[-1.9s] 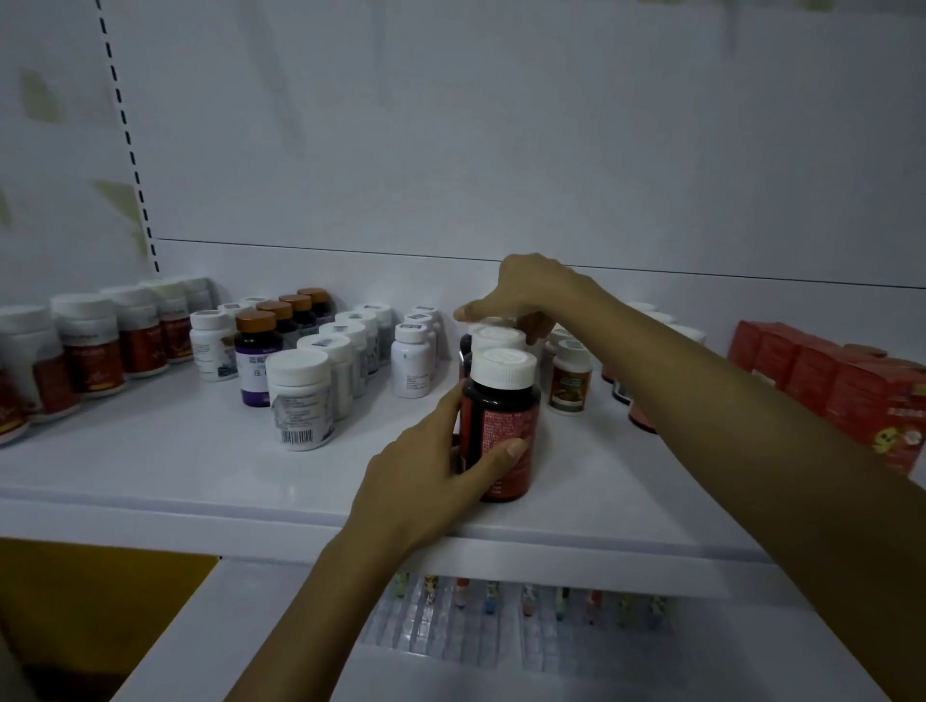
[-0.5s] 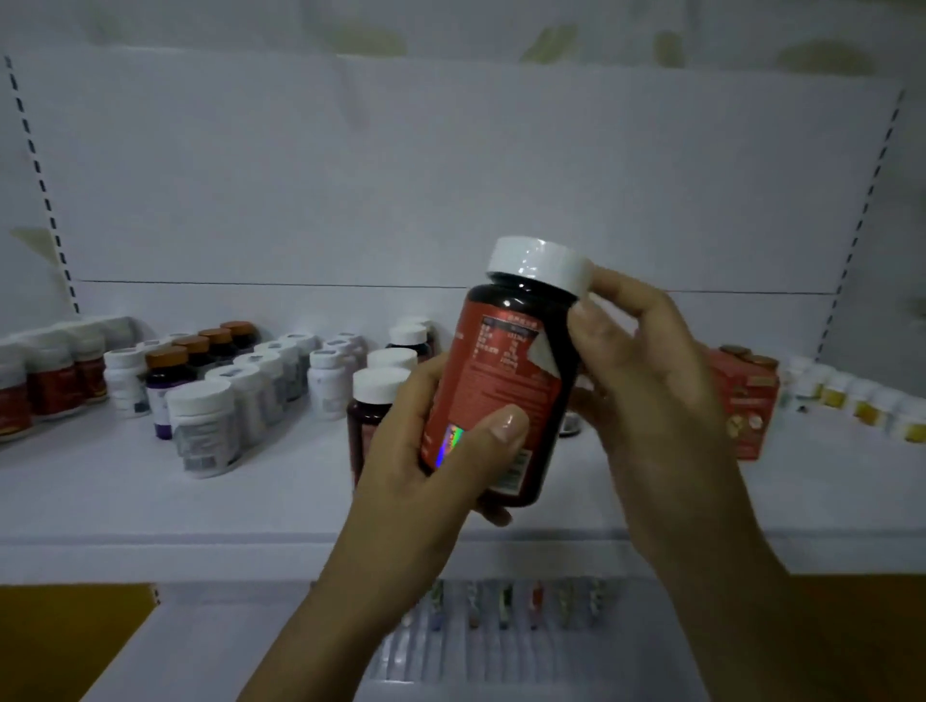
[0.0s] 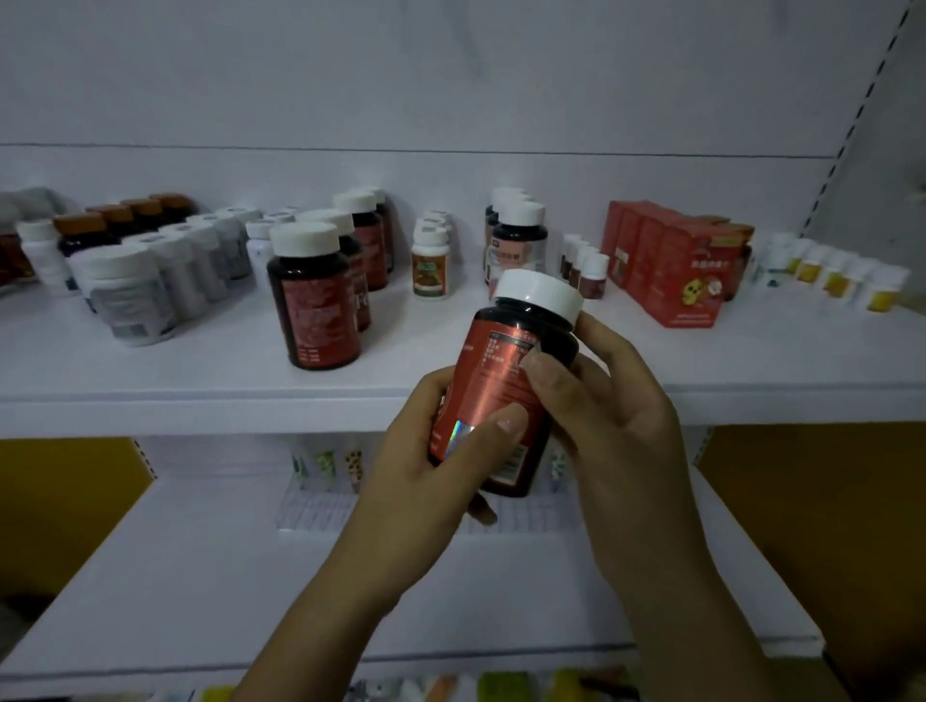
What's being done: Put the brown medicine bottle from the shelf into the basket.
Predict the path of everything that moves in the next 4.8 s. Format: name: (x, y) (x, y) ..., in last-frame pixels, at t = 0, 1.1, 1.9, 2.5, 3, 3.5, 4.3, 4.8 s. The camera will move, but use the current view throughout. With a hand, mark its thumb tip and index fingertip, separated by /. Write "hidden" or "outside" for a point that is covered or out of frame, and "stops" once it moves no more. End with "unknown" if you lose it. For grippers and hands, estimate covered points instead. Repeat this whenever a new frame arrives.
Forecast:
brown bottle with red label and white cap: (502, 384) (500, 489) hidden hidden hidden outside outside outside
left hand: (519, 427)/(511, 370) (446, 495)/(522, 547) unknown
right hand: (530, 373)/(553, 301) (540, 538)/(573, 493) unknown

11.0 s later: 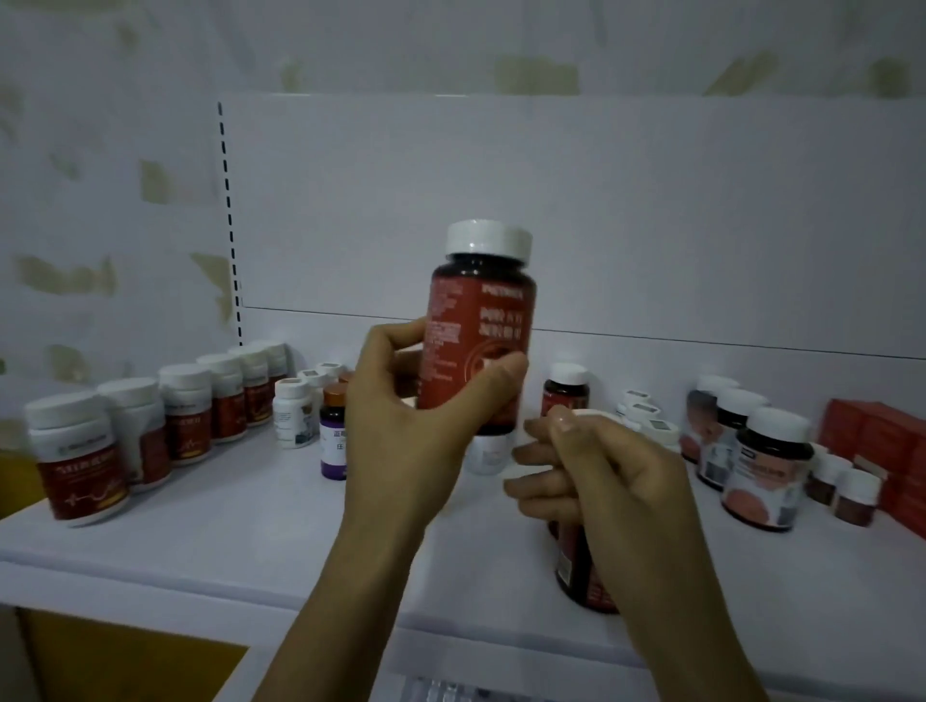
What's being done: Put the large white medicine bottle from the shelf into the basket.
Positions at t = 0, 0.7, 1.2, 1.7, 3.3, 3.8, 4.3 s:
brown bottle with red label and white cap: hidden (556, 319) (574, 383) (574, 409) (565, 417) stops
brown bottle with red label and white cap: (564, 394) (564, 394) (564, 394) (564, 394) (493, 302) (447, 314) (459, 324)

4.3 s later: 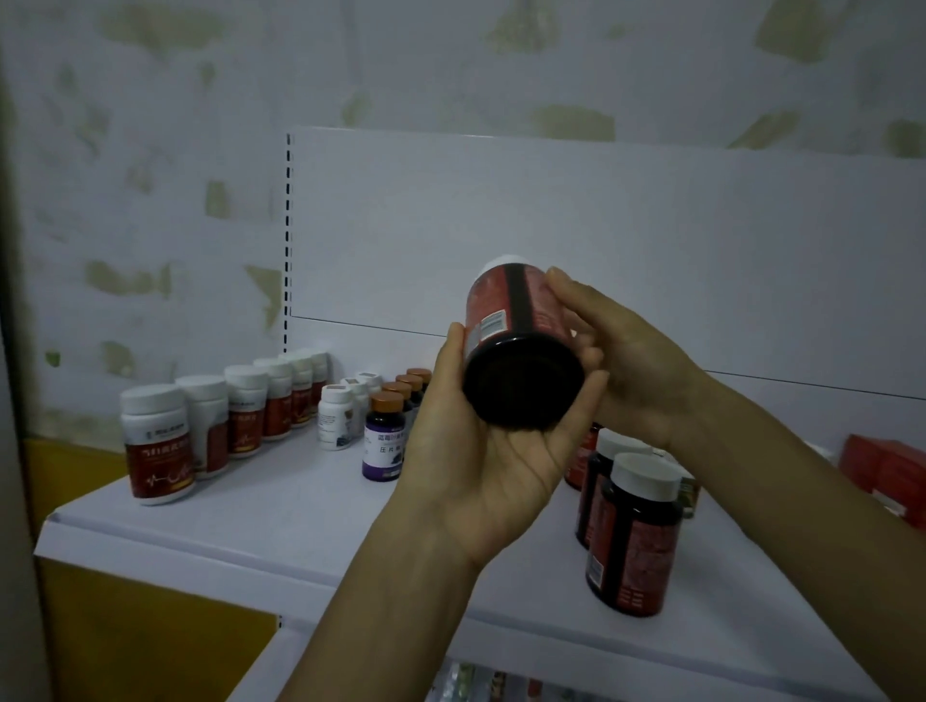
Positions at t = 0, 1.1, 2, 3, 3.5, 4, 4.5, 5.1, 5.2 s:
brown bottle with red label and white cap: (518, 344) (563, 347) hidden hidden hidden (583, 413) stops
white medicine bottle with blue label: (533, 427) (533, 427) (533, 427) (533, 427) (529, 443) (559, 355) (578, 345) (436, 425) (496, 459)
left hand: (490, 308)/(555, 331) (589, 392)/(514, 316) (586, 441)/(620, 446) (585, 439)/(605, 452) (542, 474)/(538, 448) (552, 440)/(533, 407) (569, 396)/(493, 349) (472, 501)/(430, 446) (528, 536)/(465, 469)
right hand: (544, 277)/(489, 311) (610, 325)/(597, 292) (575, 399)/(610, 396) (579, 381)/(608, 371) (511, 426)/(517, 408) (541, 336)/(541, 316) (594, 336)/(574, 290) (472, 460)/(533, 376) (528, 493)/(603, 402)

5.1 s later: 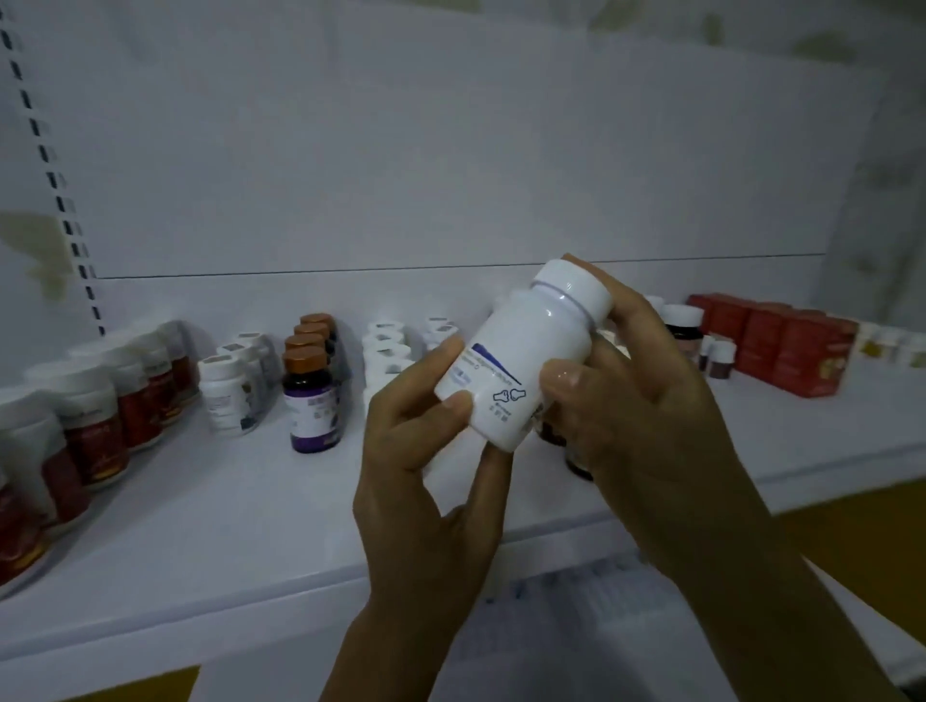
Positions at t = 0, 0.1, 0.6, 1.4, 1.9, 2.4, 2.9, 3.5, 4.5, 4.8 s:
white medicine bottle with blue label: (522, 353) (609, 373) hidden hidden hidden outside outside outside hidden hidden
left hand: (518, 432)/(469, 386) (584, 446)/(542, 397) unknown
right hand: (530, 386)/(559, 278) (621, 401)/(634, 291) unknown

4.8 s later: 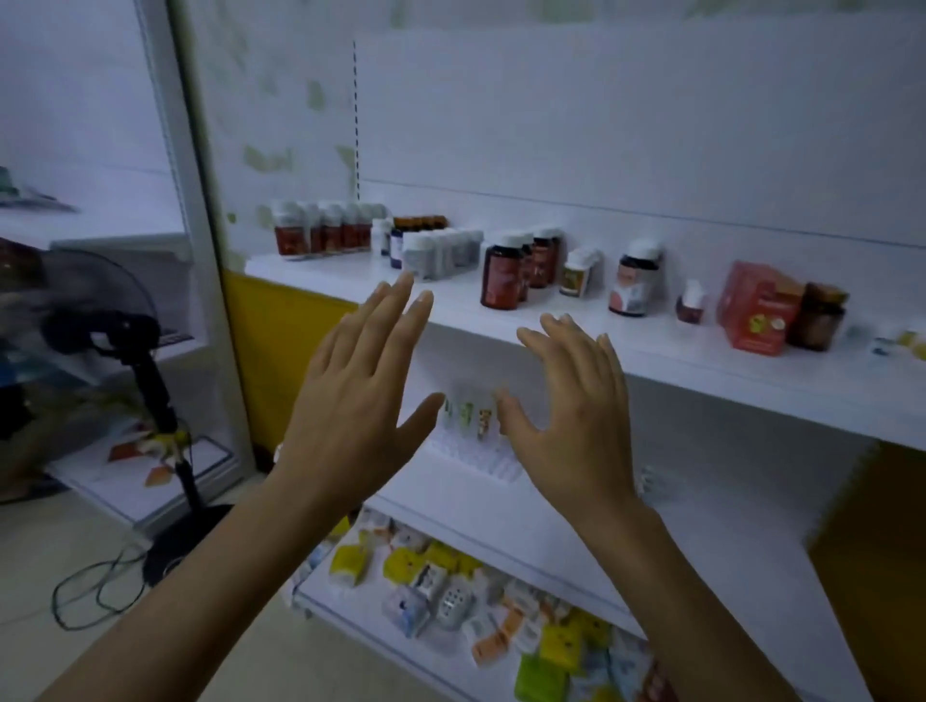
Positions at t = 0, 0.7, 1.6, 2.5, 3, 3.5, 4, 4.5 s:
white medicine bottle with blue label: hidden (451, 227) (495, 255) (408, 204) (378, 248) (376, 248) (385, 251) (461, 203)
left hand: (442, 392)/(418, 292) (402, 282)/(387, 234) (407, 256)/(409, 217) (371, 217)/(380, 191) (351, 255)/(356, 233) (348, 260)/(348, 231) (350, 259)/(357, 232) (388, 256)/(384, 213)
right hand: (502, 381)/(522, 333) (406, 280)/(420, 261) (480, 239)/(499, 233) (391, 187)/(394, 172) (356, 232)/(392, 231) (350, 233)/(393, 235) (365, 247)/(392, 238) (431, 187)/(457, 169)

